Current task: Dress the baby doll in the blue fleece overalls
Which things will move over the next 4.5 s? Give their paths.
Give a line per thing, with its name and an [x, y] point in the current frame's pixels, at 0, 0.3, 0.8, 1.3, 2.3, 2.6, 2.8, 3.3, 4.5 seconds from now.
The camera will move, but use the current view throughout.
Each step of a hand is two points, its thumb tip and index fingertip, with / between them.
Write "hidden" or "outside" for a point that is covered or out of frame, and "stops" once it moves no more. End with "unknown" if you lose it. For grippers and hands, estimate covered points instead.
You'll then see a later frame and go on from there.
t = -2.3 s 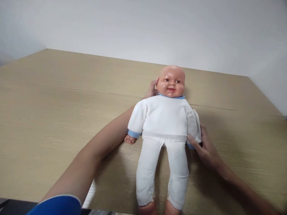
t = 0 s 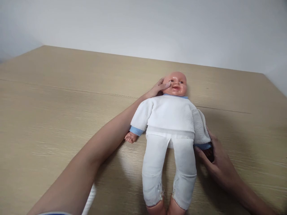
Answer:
blue fleece overalls: hidden hidden hidden hidden outside [191, 206] [194, 214] hidden [208, 196]
left hand: [171, 83]/[174, 80] [172, 82]/[175, 80] [171, 82]/[172, 80] [160, 83]/[161, 79] outside outside/[182, 201] outside unknown

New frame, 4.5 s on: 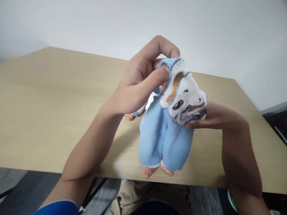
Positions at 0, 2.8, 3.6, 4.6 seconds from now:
blue fleece overalls: [170, 118] [177, 110] [164, 149] [160, 133]
left hand: [181, 68]/[176, 70] [159, 118]/[149, 115] [156, 153]/[153, 150] [150, 137]/[149, 133]
right hand: [185, 130]/[177, 117] [191, 135]/[170, 113] [166, 154]/[167, 146] [161, 136]/[166, 133]

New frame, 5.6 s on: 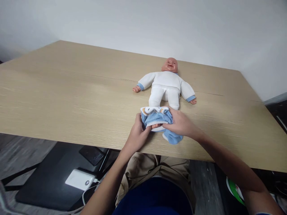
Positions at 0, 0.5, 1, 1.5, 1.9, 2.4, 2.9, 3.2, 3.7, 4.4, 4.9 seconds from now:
blue fleece overalls: [160, 121] [162, 113] [165, 117] [170, 117] [173, 119] [170, 118] [173, 119] [174, 117] [174, 116] [172, 110] [173, 115]
left hand: [153, 123]/[148, 116] [152, 111]/[153, 109] [157, 115]/[154, 101] [172, 113]/[162, 106] [170, 121]/[176, 117] [170, 117]/[171, 118] [171, 123]/[176, 122] [172, 121]/[176, 119] [168, 125]/[175, 123] [168, 117]/[172, 114] [173, 117]/[176, 115]
right hand: [162, 124]/[160, 114] [162, 120]/[163, 108] [173, 114]/[173, 112] [180, 106]/[179, 107] [184, 109]/[179, 111] [185, 119]/[182, 121] [185, 127]/[182, 127] [185, 114]/[184, 119] [190, 130]/[183, 128] [177, 114]/[176, 110] [177, 118]/[177, 114]

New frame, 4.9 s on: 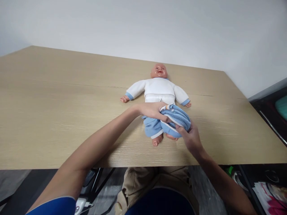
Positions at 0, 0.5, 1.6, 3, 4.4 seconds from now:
baby doll in white top: [159, 95] [159, 95] [159, 97] [158, 105] [158, 105]
blue fleece overalls: [169, 122] [168, 133] [163, 132] [160, 121] [156, 116]
left hand: [169, 125]/[171, 121] [166, 131]/[171, 119] [163, 132]/[169, 116] [149, 117]/[147, 115] [149, 95]/[148, 99]
right hand: [173, 125]/[172, 120] [176, 139]/[177, 136] [170, 139]/[169, 132] [178, 118]/[177, 116] [168, 100]/[168, 103]

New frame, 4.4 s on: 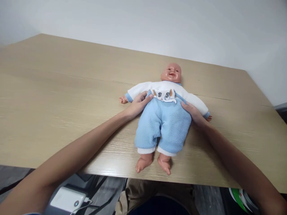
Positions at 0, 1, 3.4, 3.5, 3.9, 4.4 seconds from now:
left hand: [156, 96]/[155, 99] [144, 117]/[145, 111] [147, 107]/[151, 104] [148, 106]/[152, 104] [149, 102]/[144, 104] [150, 101]/[147, 104]
right hand: [178, 102]/[177, 106] [183, 123]/[178, 114] unknown

